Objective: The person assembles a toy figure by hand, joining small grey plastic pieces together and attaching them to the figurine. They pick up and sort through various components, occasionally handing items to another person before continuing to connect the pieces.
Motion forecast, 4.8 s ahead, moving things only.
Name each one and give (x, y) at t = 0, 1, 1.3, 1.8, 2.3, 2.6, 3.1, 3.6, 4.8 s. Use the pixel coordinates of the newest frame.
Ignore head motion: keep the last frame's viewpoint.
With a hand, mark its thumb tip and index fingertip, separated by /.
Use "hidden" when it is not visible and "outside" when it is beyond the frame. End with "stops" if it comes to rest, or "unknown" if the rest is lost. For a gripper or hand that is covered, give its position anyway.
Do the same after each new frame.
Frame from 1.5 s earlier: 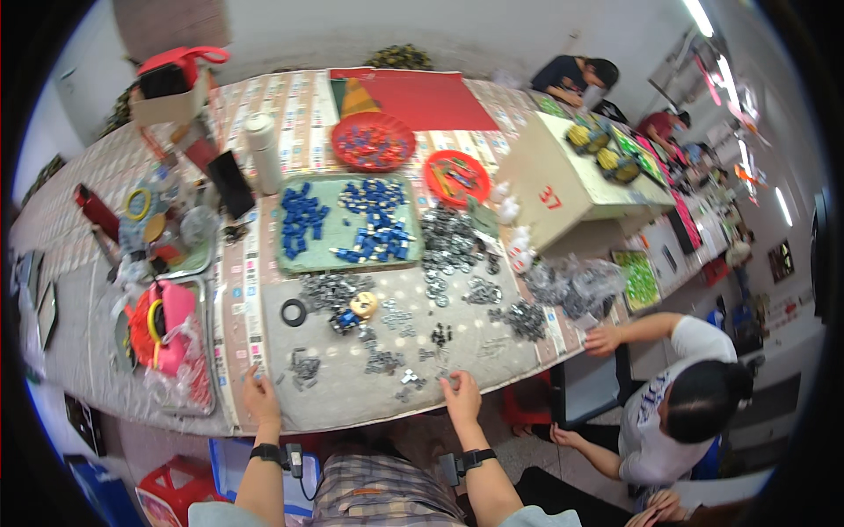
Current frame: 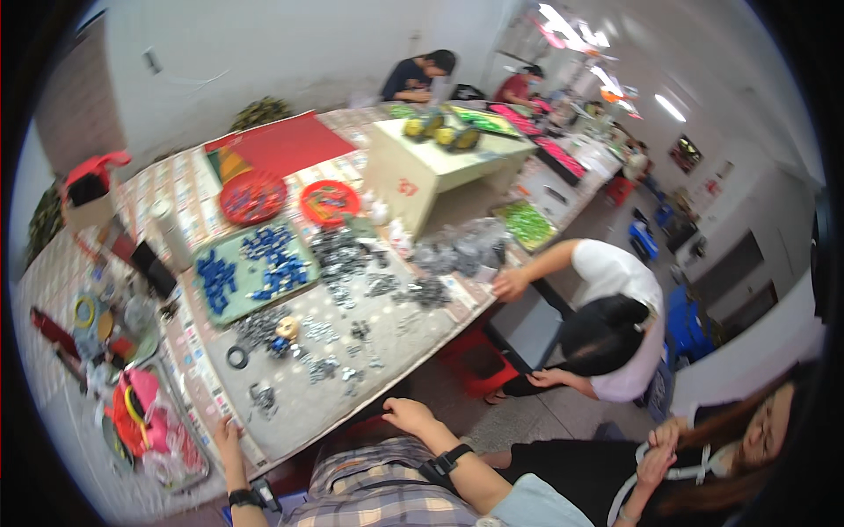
left hand: (231, 425)/(230, 416) (226, 424)/(224, 416) (227, 419)/(226, 412) (226, 420)/(225, 413) (229, 424)/(228, 417) (236, 424)/(235, 419) (265, 412)/(254, 398) (253, 416)/(242, 403) (236, 402)/(228, 394)
right hand: (385, 416)/(388, 408) (401, 413)/(403, 405) (411, 407)/(414, 399) (410, 404)/(413, 395) (485, 270)/(476, 250) (407, 360)/(402, 356) (345, 403)/(344, 401) (340, 375)/(341, 369) (374, 409)/(383, 408)

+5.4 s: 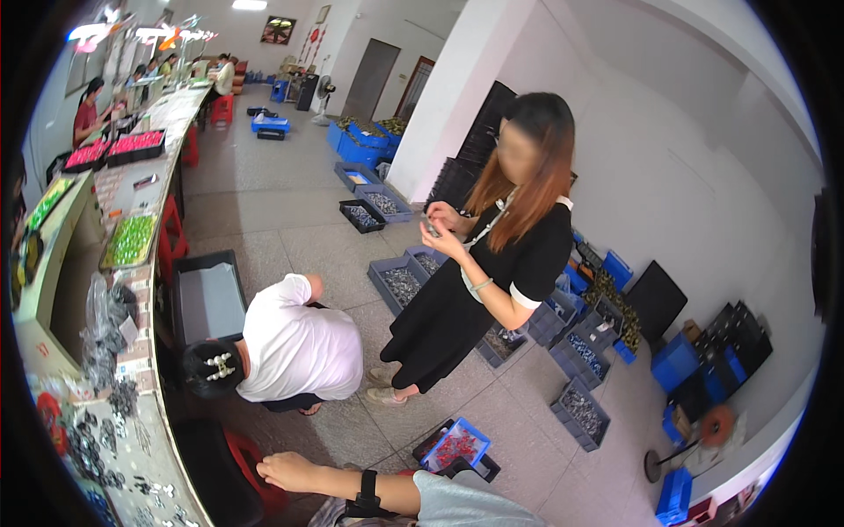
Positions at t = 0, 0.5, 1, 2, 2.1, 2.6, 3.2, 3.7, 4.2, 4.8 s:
left hand: outside (125, 487)/(124, 489) (127, 465)/(126, 465) (167, 462)/(166, 462) (173, 462)/(171, 461) (200, 451)/(199, 451) (243, 431)/(242, 431) outside outside outside
right hand: (267, 481)/(268, 474) (311, 458)/(310, 452) (324, 417)/(326, 411) (327, 419)/(328, 413) (326, 420)/(327, 414) (330, 422)/(331, 415) (333, 428)/(333, 421) (336, 439)/(328, 433) (296, 505)/(288, 501) (266, 525)/(260, 518)

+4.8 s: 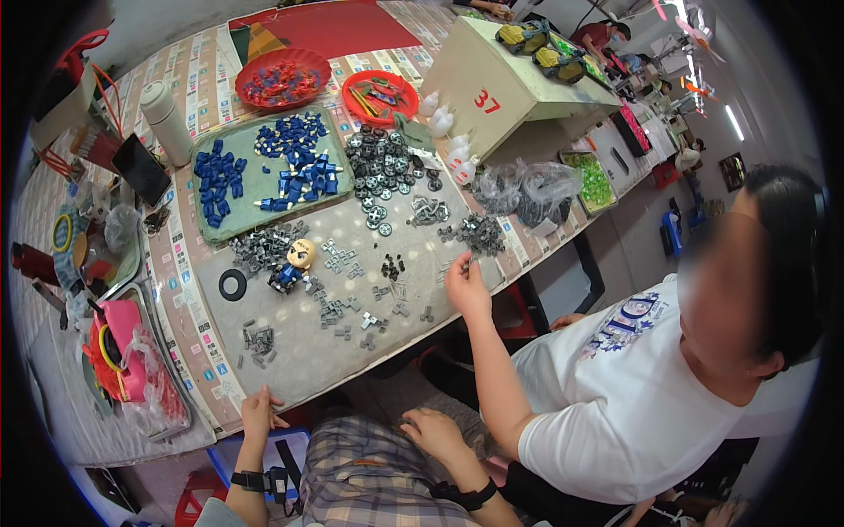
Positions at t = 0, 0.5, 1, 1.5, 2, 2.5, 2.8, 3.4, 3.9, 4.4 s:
left hand: (263, 385)/(278, 406) (259, 375)/(272, 392) (433, 444)/(421, 456) (393, 414)/(387, 411) (393, 419)/(386, 411) (411, 417)/(404, 403) (418, 421)/(411, 403) (441, 430)/(438, 409) (460, 434)/(464, 414) (478, 436)/(491, 418)
right hand: (405, 427)/(408, 416) (420, 425)/(424, 415) (456, 442)/(464, 440) (466, 456)/(468, 448) (507, 436)/(459, 430) (457, 453)/(452, 472) (448, 466)/(452, 482) (475, 493)/(479, 509) (449, 467)/(448, 482) (459, 474)/(457, 490)

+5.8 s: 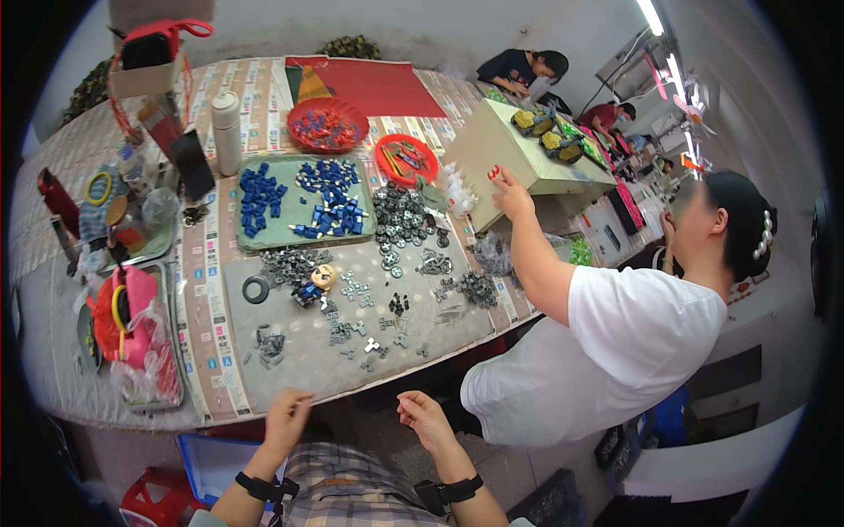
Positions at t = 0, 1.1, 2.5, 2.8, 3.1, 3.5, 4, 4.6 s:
left hand: (310, 407)/(312, 402) (251, 373)/(253, 390) (252, 370)/(252, 385) (255, 371)/(254, 386) (260, 369)/(257, 383) (255, 361)/(255, 374) (254, 375)/(262, 387) (238, 383)/(248, 391)
right hand: (404, 400)/(399, 398) (418, 359)/(413, 368) (433, 352)/(428, 358) (434, 347)/(428, 354) (445, 334)/(439, 342) (440, 323)/(441, 320) (451, 344)/(455, 333) (417, 390)/(420, 378)

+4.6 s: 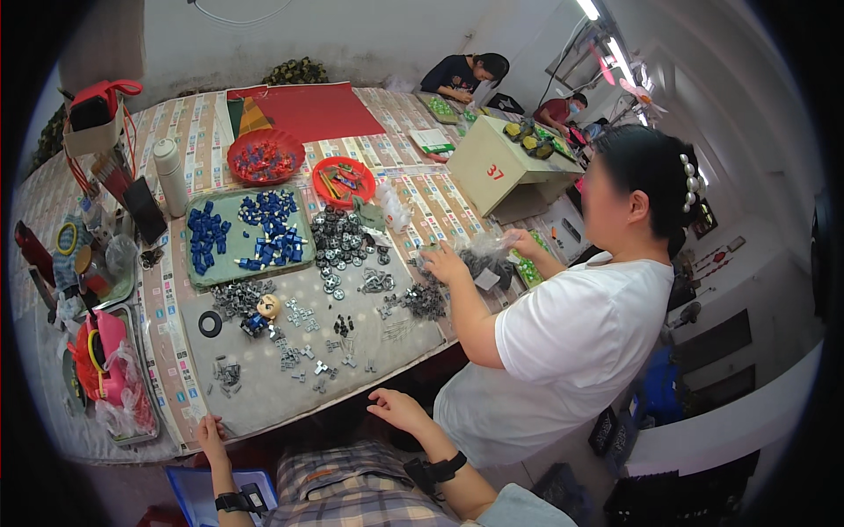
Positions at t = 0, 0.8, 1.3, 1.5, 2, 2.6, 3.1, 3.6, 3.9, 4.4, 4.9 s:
left hand: (206, 415)/(217, 422) (207, 399)/(218, 407) (208, 399)/(217, 405) (208, 398)/(218, 405) (206, 398)/(216, 405) (206, 398)/(216, 404) (206, 398)/(217, 405) (207, 400)/(217, 407) (208, 400)/(219, 407) (210, 404)/(221, 410) (264, 341)/(244, 318)
right hand: (370, 409)/(373, 397) (370, 428)/(374, 417) (363, 432)/(366, 420) (361, 432)/(365, 420) (360, 436)/(363, 424) (361, 438)/(364, 426) (358, 437)/(361, 424) (359, 439)/(361, 427) (362, 440)/(365, 428) (353, 422)/(353, 414) (315, 392)/(312, 394)

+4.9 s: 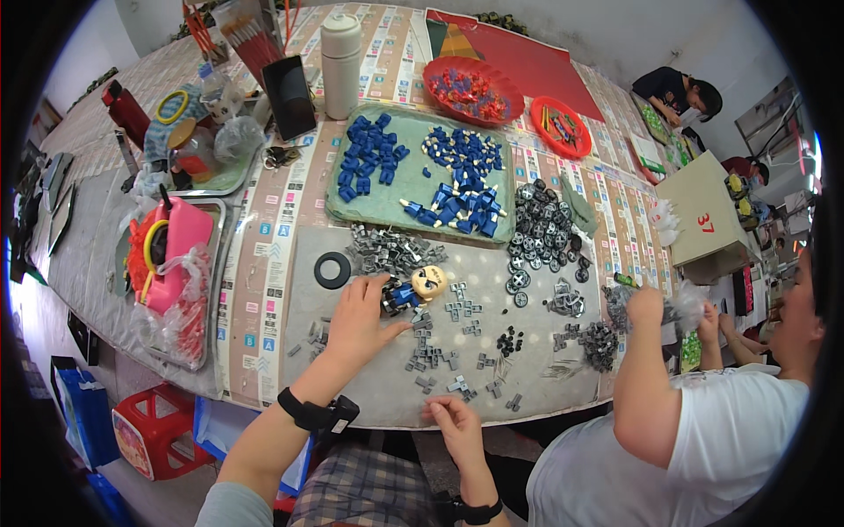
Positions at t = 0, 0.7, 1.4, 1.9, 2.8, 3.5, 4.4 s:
bald toy figurine in blue suit: (411, 291) (393, 338) (386, 379) (403, 384) (385, 390) (390, 376) (396, 377)
left hand: (402, 321)/(388, 281) (387, 349)/(371, 316) (338, 387)/(354, 367) (361, 397)/(374, 380) (370, 413)/(374, 377) (375, 398)/(382, 364) (384, 404)/(383, 363)
right hand: (435, 405)/(429, 403) (444, 372)/(446, 354) (404, 371)/(412, 346) (425, 372)/(425, 346) (404, 382)/(410, 355) (407, 412)/(412, 396) (406, 413)/(421, 395)

